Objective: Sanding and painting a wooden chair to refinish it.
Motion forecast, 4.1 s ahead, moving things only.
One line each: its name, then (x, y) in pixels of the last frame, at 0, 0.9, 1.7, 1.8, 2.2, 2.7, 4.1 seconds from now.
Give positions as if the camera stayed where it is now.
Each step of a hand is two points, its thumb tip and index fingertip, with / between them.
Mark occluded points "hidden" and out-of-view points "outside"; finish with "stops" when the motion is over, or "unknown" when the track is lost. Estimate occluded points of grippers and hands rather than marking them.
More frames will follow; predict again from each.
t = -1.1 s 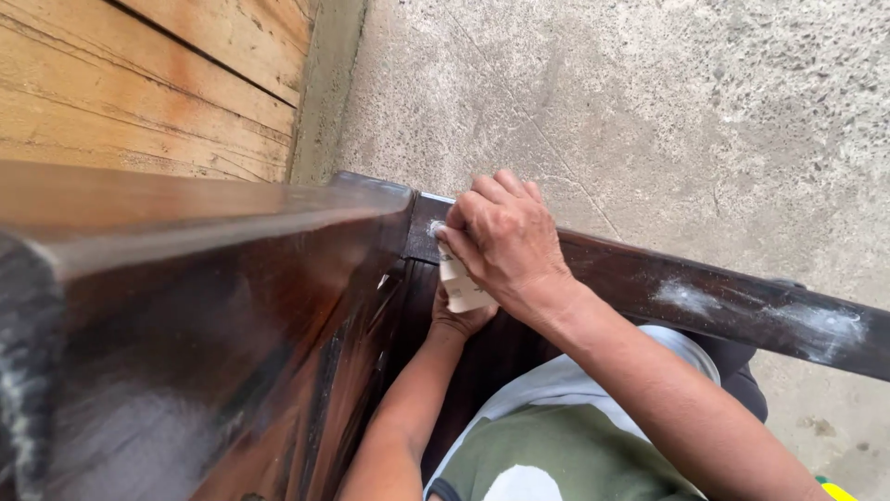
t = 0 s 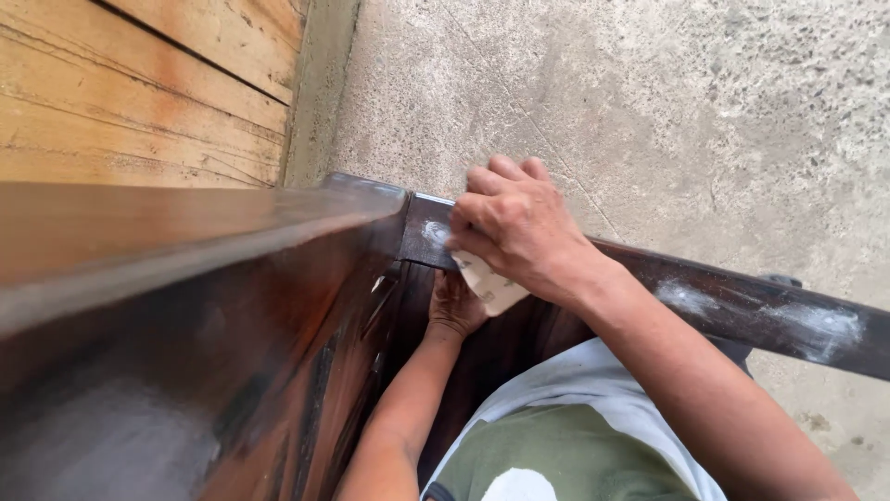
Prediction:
folded beige sandpaper: (488, 284) (462, 284) (461, 286) (504, 291) (760, 346) (699, 351) (709, 341)
left hand: (507, 288)/(493, 241) (506, 286)/(496, 241) (512, 283)/(488, 233) (499, 286)/(484, 251) (492, 289)/(477, 260) (495, 283)/(476, 252) (491, 286)/(474, 260)
right hand: (448, 240)/(465, 225) (434, 237)/(462, 226) (442, 234)/(467, 228) (487, 243)/(515, 239) (724, 303)/(743, 305) (682, 302)/(705, 301) (688, 298)/(713, 303)

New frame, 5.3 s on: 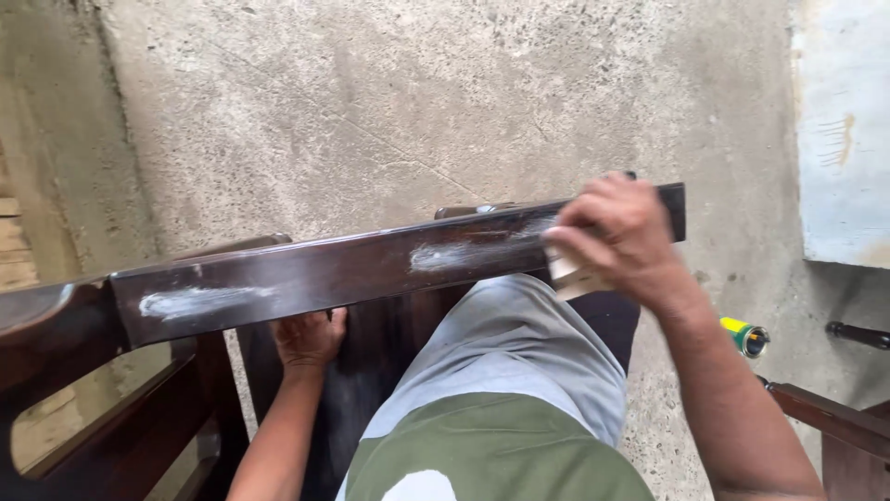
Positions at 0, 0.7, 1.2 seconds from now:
folded beige sandpaper: (573, 273) (607, 256) (597, 255)
right hand: (542, 239)/(564, 237) (579, 220)/(599, 217) (575, 219)/(596, 218)

